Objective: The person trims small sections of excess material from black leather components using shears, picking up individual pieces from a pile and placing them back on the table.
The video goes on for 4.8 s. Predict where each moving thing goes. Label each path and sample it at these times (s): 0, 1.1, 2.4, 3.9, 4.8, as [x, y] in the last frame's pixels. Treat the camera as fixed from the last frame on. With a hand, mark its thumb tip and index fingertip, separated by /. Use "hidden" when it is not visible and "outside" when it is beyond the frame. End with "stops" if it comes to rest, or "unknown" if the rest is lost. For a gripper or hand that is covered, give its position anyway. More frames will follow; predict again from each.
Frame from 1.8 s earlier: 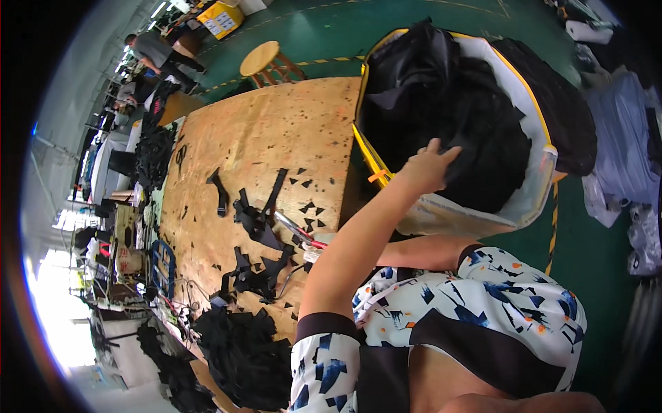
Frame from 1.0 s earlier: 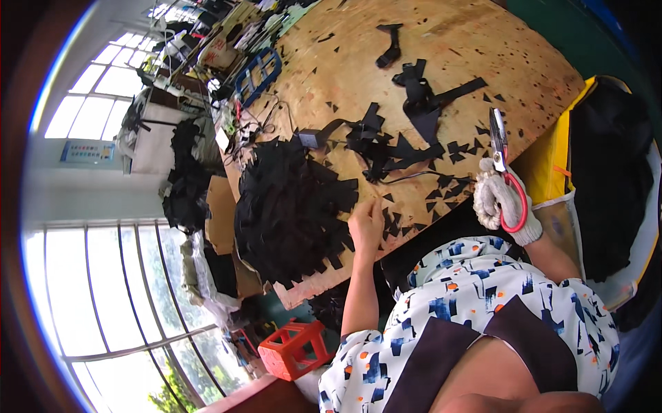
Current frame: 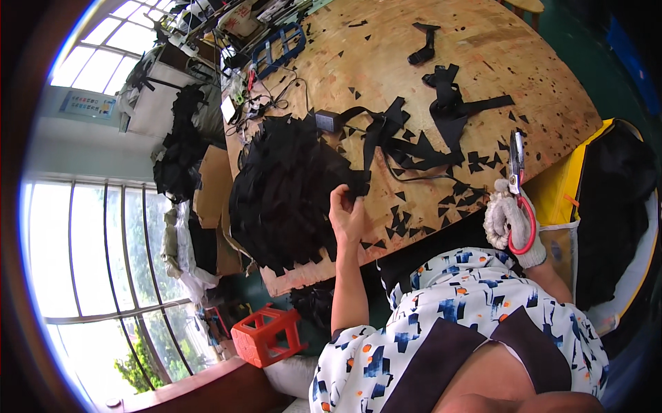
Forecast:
red-handled shears: [519, 190] [518, 193] [491, 203] [490, 203] [505, 195]
black leather piece with strap: [419, 153] [413, 150] [462, 172] [471, 195] hidden
left hand: [360, 195]/[350, 183] [398, 131]/[393, 119] [458, 162]/[457, 164] [468, 181]/[466, 188] [421, 121]/[412, 124]
right hand: [507, 198]/[499, 180] [507, 198]/[499, 185] [485, 220]/[484, 192] [490, 216]/[479, 211] [493, 204]/[488, 189]

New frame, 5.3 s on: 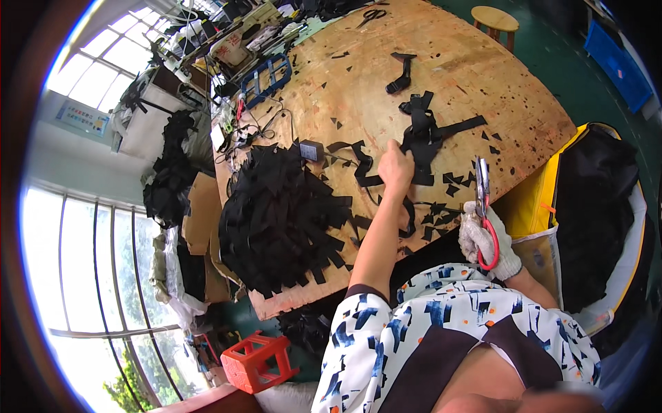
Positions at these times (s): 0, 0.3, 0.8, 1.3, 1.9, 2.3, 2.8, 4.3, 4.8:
red-handled shears: [484, 212] [481, 208] [468, 213] [468, 213] [467, 212] [485, 200] [483, 205] [468, 209] [467, 211]
black leather piece with strap: [420, 165] [424, 173] [445, 195] [448, 201] [449, 209] [433, 221] hidden hidden hidden
black leather piece with strap: hidden hidden [413, 174] [413, 174] [413, 174] [413, 174] [413, 174] [446, 199] [447, 205]
left hand: [409, 149]/[396, 144] [417, 166]/[419, 168] [439, 185]/[439, 189] [445, 188]/[443, 195] [447, 197]/[449, 199] [430, 210]/[432, 210] [379, 164]/[373, 159] [440, 188]/[440, 191] [443, 195]/[441, 202]
right hand: [468, 225]/[468, 206] [475, 212]/[465, 199] [460, 226]/[457, 208] [461, 227]/[456, 211] [465, 224]/[456, 218] [490, 200]/[469, 204] [483, 205]/[469, 209] [469, 221]/[455, 208] [468, 216]/[457, 215]

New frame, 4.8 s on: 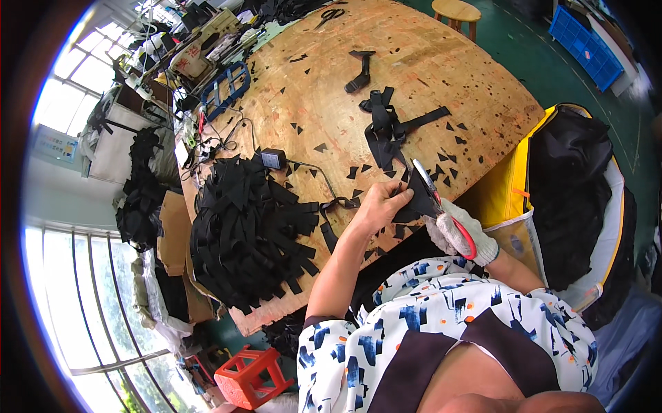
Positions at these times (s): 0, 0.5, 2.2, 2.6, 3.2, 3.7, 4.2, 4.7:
red-handled shears: [439, 204] [455, 192] [461, 187] [451, 192] [446, 197] [443, 199] [455, 190] [453, 188]
black leather piece with strap: [417, 200] [377, 197] hidden hidden hidden hidden hidden hidden
black leather piece with strap: [385, 151] [385, 151] [382, 146] [416, 178] [423, 186] [422, 193] [382, 192] hidden
left hand: [412, 191]/[411, 198] [370, 185]/[371, 173] [366, 128]/[367, 118] [413, 162]/[410, 168] [418, 170]/[412, 179] [420, 177]/[415, 185] [372, 169]/[373, 168] [341, 145]/[339, 146]
right hand: [440, 210]/[428, 210] [458, 195]/[441, 196] [463, 194]/[449, 190] [452, 205]/[437, 187] [446, 211]/[435, 192] [440, 211]/[435, 206] [458, 195]/[442, 193] [453, 192]/[444, 194]

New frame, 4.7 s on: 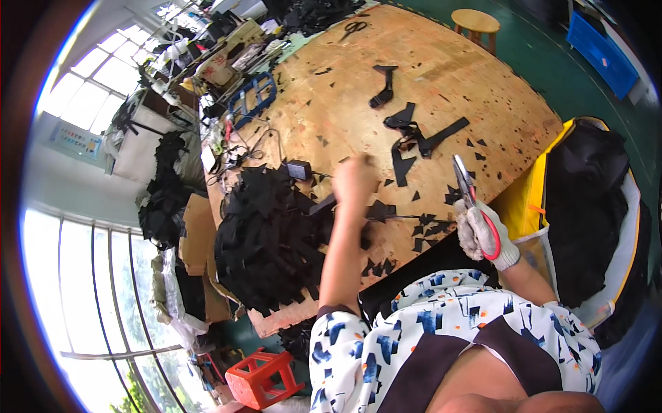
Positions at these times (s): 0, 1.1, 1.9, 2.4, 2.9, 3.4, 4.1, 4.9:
red-handled shears: [473, 203] [485, 187] [481, 191] [482, 188] [480, 189] [481, 190] [474, 195] [456, 206]
black leather piece with strap: [432, 141] hidden [418, 146] [426, 149] [426, 151] [426, 152] [420, 167] [434, 191]
left hand: [368, 158]/[366, 158] [375, 127]/[375, 113] [407, 149]/[403, 143] [418, 155]/[412, 152] [419, 157]/[413, 154] [421, 159]/[415, 156] [419, 173]/[414, 169] [426, 180]/[422, 186]
right hand: [473, 207]/[464, 209] [480, 182]/[463, 180] [473, 188]/[457, 182] [479, 181]/[461, 175] [474, 186]/[461, 176] [473, 191]/[456, 184] [473, 203]/[456, 191] [450, 222]/[447, 200]

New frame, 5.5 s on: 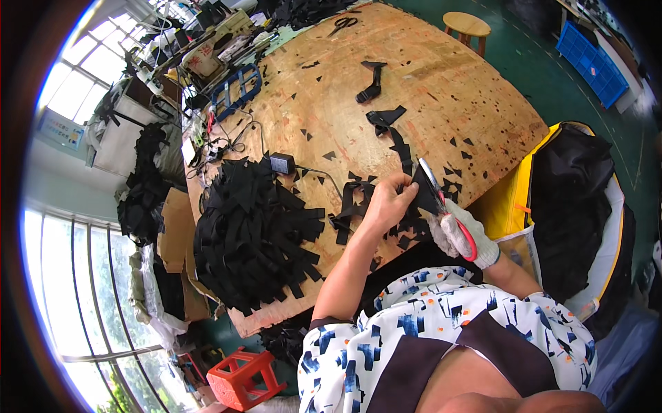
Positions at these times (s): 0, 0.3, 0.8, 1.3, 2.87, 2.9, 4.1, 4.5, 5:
red-handled shears: [443, 203] [442, 203] [470, 186] [467, 192] [464, 180] [464, 181] [472, 180] [471, 175] [483, 174]
black leather piece with strap: [423, 191] [426, 195] [354, 202] hidden hidden hidden hidden hidden hidden
black leather piece with strap: [385, 119] [385, 119] [385, 119] [385, 119] [443, 162] [443, 162] [313, 159] hidden hidden
black leather piece with strap: [372, 81] [372, 81] [372, 81] [372, 81] [372, 81] [372, 81] [372, 81] [372, 81] [385, 113]
left hand: [416, 182]/[412, 186] [417, 188]/[413, 192] [342, 187]/[341, 178] [310, 108]/[308, 105] [432, 158]/[430, 161] [433, 158]/[430, 161] [287, 143]/[292, 133] [364, 92]/[342, 72] [365, 135]/[367, 122]
right hand: [444, 215]/[434, 215] [446, 209]/[438, 217] [479, 187]/[452, 190] [468, 195]/[454, 197] [460, 193]/[447, 175] [462, 192]/[447, 177] [473, 184]/[460, 184] [471, 178]/[459, 178] [481, 175]/[470, 177]

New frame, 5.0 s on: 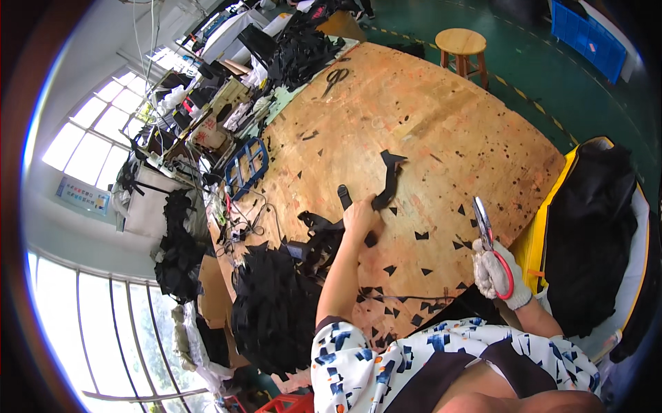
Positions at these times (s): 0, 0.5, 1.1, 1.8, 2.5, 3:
red-handled shears: [491, 246] [484, 249] [476, 255] [467, 271] [478, 276] [506, 273]
black leather piece with strap: [390, 181] [407, 196] [430, 228] [445, 257] [433, 291] outside
left hand: [374, 209]/[375, 192] [410, 186]/[396, 190] [422, 220]/[422, 219] [438, 252]/[436, 248] [428, 275]/[427, 271] [175, 405]/[184, 407]
right hand: [488, 248]/[478, 249] [478, 257]/[472, 249] [472, 268]/[464, 246] [464, 289]/[458, 263] [481, 287]/[466, 279] [510, 275]/[493, 270]

